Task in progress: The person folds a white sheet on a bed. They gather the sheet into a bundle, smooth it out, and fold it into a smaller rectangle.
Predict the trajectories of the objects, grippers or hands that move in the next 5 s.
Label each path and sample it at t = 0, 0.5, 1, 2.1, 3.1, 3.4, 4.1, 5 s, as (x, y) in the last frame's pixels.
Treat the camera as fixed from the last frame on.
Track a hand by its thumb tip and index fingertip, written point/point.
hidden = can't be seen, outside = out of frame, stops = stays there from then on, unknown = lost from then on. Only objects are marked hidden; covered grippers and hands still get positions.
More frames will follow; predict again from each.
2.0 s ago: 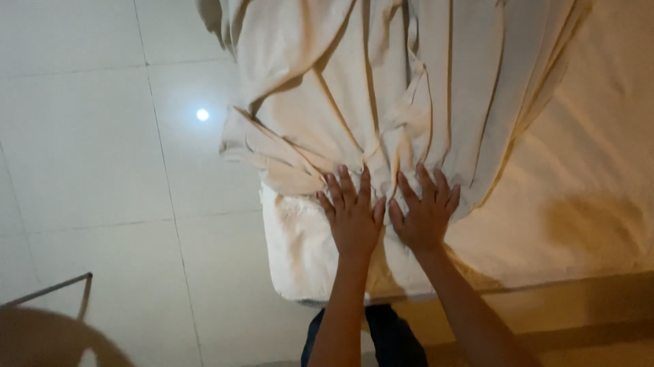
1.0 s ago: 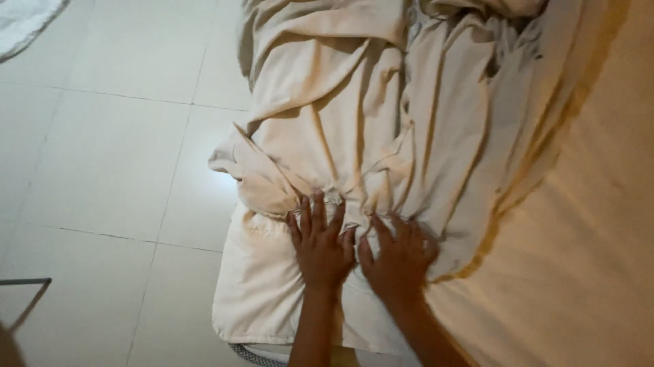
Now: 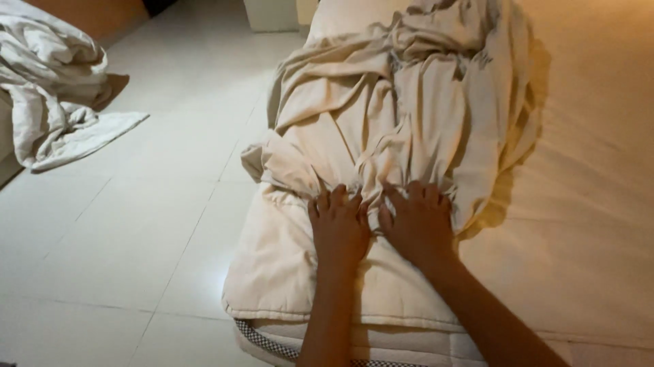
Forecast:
crumpled off-white bed sheet: (393, 112) (396, 101) (408, 111) (417, 121) (424, 125) (422, 125) (423, 124) (424, 131)
left hand: (364, 207)/(360, 195) (365, 211)/(348, 176) (378, 212)/(366, 194) (385, 208)/(365, 182) (393, 208)/(381, 196) (394, 209)/(381, 198) (395, 216)/(379, 200) (400, 229)/(390, 213)
right hand: (383, 208)/(387, 182) (387, 202)/(392, 165) (388, 211)/(394, 179) (403, 208)/(410, 189) (411, 212)/(410, 185) (412, 211)/(415, 184) (423, 201)/(420, 193) (415, 205)/(414, 180)

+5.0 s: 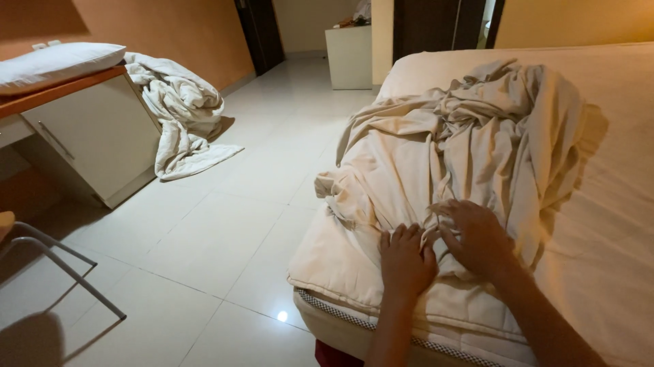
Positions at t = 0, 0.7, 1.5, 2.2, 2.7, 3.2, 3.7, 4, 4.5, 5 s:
right hand: (442, 224)/(444, 204) (436, 234)/(437, 217) (436, 235)/(436, 217) (434, 237)/(433, 216) (441, 244)/(435, 234) (437, 238)/(434, 224) (437, 240)/(434, 227) (437, 238)/(434, 226) (435, 241)/(435, 224) (435, 244)/(440, 223)

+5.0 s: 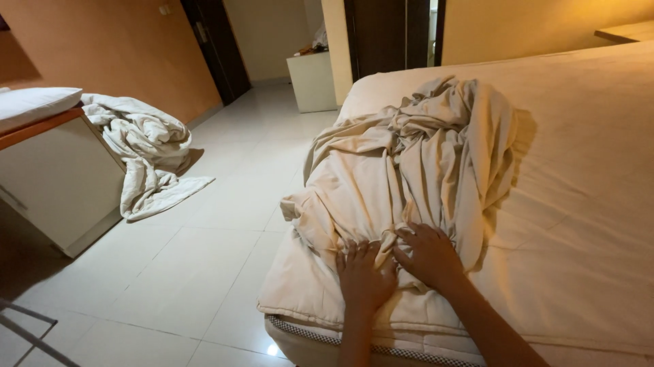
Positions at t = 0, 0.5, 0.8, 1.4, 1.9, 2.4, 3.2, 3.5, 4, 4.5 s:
crumpled off-white bed sheet: (407, 175) (408, 176) (405, 183) (403, 184) (401, 185) (402, 194) (396, 199) stops
left hand: (392, 261)/(377, 243) (383, 268)/(379, 262) (396, 280)/(385, 269) (379, 261)/(374, 242) (362, 264)/(353, 242) (367, 273)/(344, 250) (350, 277)/(344, 255) (315, 274)/(297, 255) (316, 279)/(309, 259) (267, 337)/(260, 323)
right hand: (396, 251)/(399, 229) (400, 262)/(409, 245) (407, 275)/(411, 254) (396, 243)/(404, 218) (368, 267)/(368, 240) (384, 288)/(367, 260) (362, 284)/(353, 256) (327, 298)/(320, 269) (324, 303)/(320, 275) (281, 360)/(268, 335)

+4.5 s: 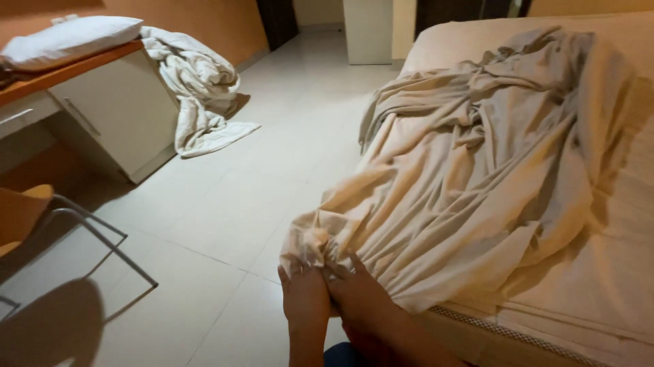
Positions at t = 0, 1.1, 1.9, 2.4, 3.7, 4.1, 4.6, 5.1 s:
crumpled off-white bed sheet: (475, 163) (469, 168) (457, 178) (456, 181) (469, 201) (466, 196) (457, 197) (451, 196)
left hand: (319, 283)/(313, 270) (378, 262)/(366, 241) (402, 302)/(380, 268) (444, 269)/(429, 237) (567, 323)/(547, 283) (455, 277)/(435, 248) (421, 261)/(417, 243) (357, 255)/(355, 237)
right hand: (333, 306)/(322, 282) (394, 267)/(382, 243) (408, 316)/(400, 273) (446, 256)/(440, 236) (576, 319)/(576, 288) (475, 267)/(478, 245) (452, 266)/(449, 245) (367, 264)/(366, 249)

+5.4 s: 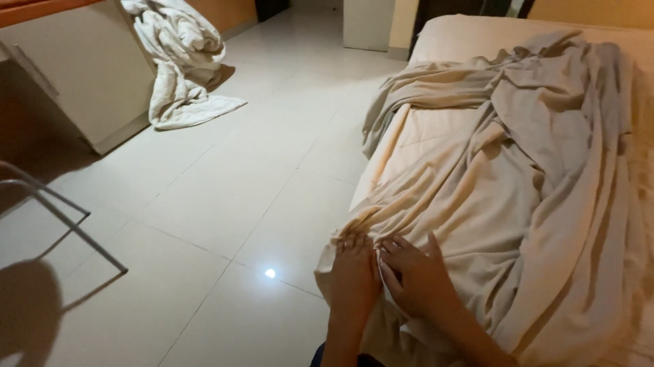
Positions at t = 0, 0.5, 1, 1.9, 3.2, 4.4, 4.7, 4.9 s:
crumpled off-white bed sheet: (501, 199) (505, 189) (494, 181) (492, 184) (499, 193) (495, 201) (493, 195) (487, 196)
left hand: (374, 257)/(368, 238) (394, 217)/(380, 196) (395, 220)/(380, 203) (322, 199)/(315, 184) (382, 224)/(364, 205) (431, 226)/(418, 202) stops
right hand: (384, 265)/(381, 248) (409, 213)/(419, 191) (410, 216)/(417, 187) (343, 195)/(341, 185) (380, 198)/(380, 184) (440, 207)/(440, 196) stops

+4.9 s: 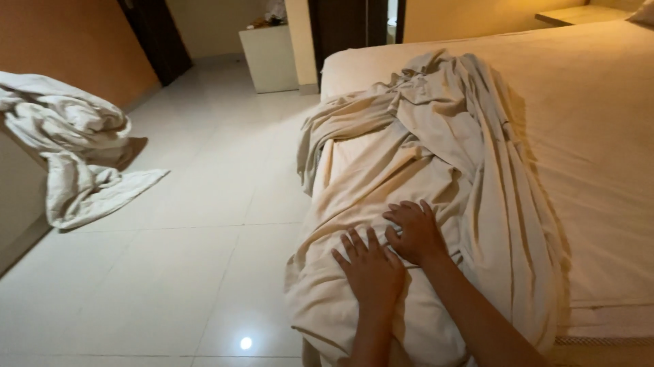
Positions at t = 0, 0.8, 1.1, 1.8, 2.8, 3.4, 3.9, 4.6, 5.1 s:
crumpled off-white bed sheet: (424, 204) (420, 204) (421, 206) (419, 201) (459, 187) (465, 189) (457, 184) (459, 199) (469, 201)
left hand: (386, 251)/(367, 230) (386, 254)/(368, 233) (385, 254)/(367, 233) (386, 255)/(368, 234) (526, 242)/(485, 225) (528, 239)/(500, 225) (525, 234)/(491, 219) (547, 254)/(524, 238) (583, 261)/(553, 244)
right hand: (390, 230)/(387, 216) (392, 230)/(393, 218) (392, 231)/(392, 218) (383, 230)/(389, 215) (492, 220)/(488, 203) (500, 222)/(496, 207) (498, 221)/(487, 206) (542, 232)/(530, 218) (569, 237)/(552, 208)

